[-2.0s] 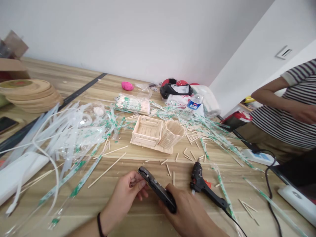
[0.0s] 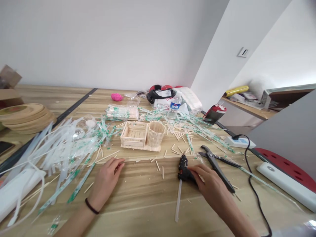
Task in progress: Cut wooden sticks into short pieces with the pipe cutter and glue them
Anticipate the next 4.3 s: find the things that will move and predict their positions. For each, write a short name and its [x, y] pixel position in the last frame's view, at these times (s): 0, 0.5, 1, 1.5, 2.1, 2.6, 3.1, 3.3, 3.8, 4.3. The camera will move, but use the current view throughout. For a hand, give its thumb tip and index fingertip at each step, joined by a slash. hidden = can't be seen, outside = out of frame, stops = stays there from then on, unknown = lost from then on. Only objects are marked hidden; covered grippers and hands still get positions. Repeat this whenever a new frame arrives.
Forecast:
black hot glue gun: [186, 172] [187, 173] [191, 170] [164, 171] [161, 173] stops
left hand: [123, 164]/[126, 162] [139, 160]/[142, 163] [137, 159]/[136, 159] [131, 164]/[131, 162] [132, 164]/[133, 164] stops
right hand: [194, 170]/[187, 169] [201, 185]/[192, 169] [193, 176]/[191, 167] [157, 177]/[153, 187] [156, 178]/[153, 190] [156, 178]/[157, 191] [156, 179]/[159, 194] [156, 178]/[159, 193] [157, 178]/[160, 193] [157, 179]/[161, 194]

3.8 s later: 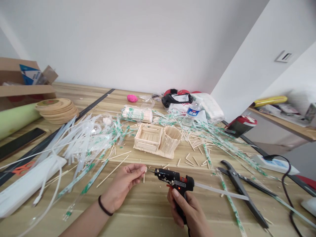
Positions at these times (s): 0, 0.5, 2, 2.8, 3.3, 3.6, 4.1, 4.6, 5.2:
black hot glue gun: [178, 184] [178, 184] [211, 184] [213, 189] stops
small cluster of cut stick pieces: [145, 169] [145, 169] [146, 168] [149, 174] [153, 177] [153, 178] [154, 179] [153, 179] [145, 165]
left hand: [147, 168]/[147, 168] [147, 168]/[147, 168] [147, 169]/[147, 167] [151, 173]/[151, 172] [154, 175]/[154, 176] [155, 176]/[154, 177] [155, 177]/[154, 177] [154, 176]/[154, 176] [145, 165]/[145, 160]
right hand: [171, 187]/[173, 205] [172, 189]/[174, 207] [214, 188]/[213, 179] [171, 178]/[167, 181] [157, 178]/[154, 180] [157, 179]/[155, 182] [156, 179]/[154, 183] [155, 179]/[154, 185] [166, 176]/[161, 171]

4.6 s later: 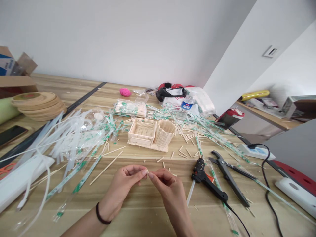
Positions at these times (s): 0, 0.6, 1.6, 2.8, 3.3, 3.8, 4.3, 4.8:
small cluster of cut stick pieces: [148, 173] [139, 160] [134, 157] [144, 168] [145, 168] [144, 167] [147, 170] [148, 173]
left hand: [148, 170]/[148, 170] [139, 160]/[139, 155] [134, 157]/[134, 155] [145, 166]/[144, 165] [146, 167]/[145, 166] [145, 165]/[145, 165] [148, 168]/[143, 164] [149, 170]/[144, 166]
right hand: [150, 173]/[148, 178] [160, 169]/[155, 165] [138, 146]/[139, 146] [145, 166]/[144, 168] [146, 166]/[144, 169] [149, 166]/[147, 164] [148, 173]/[145, 169] [150, 174]/[146, 172]

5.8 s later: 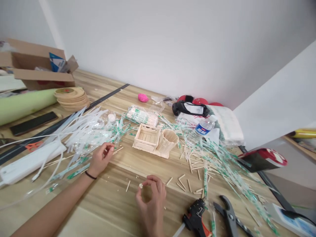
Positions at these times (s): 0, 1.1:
small cluster of cut stick pieces: [141, 186] [156, 183]
left hand: [113, 147]/[114, 147] [131, 163]/[136, 162]
right hand: [143, 187]/[144, 184] [159, 186]/[160, 180]

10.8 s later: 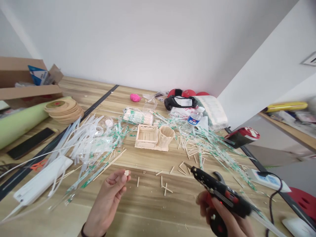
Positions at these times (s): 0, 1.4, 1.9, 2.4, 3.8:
black hot glue gun: [222, 196] [199, 190] stops
wooden stick organizer with box and cup: [154, 138] [153, 138] [160, 143] [154, 143] [155, 139]
small cluster of cut stick pieces: [127, 173] hidden hidden [138, 189] [146, 164]
right hand: [205, 193]/[199, 195] [164, 130]/[163, 129] [175, 144]/[175, 143] [167, 153]/[167, 154] [173, 159]/[172, 158]

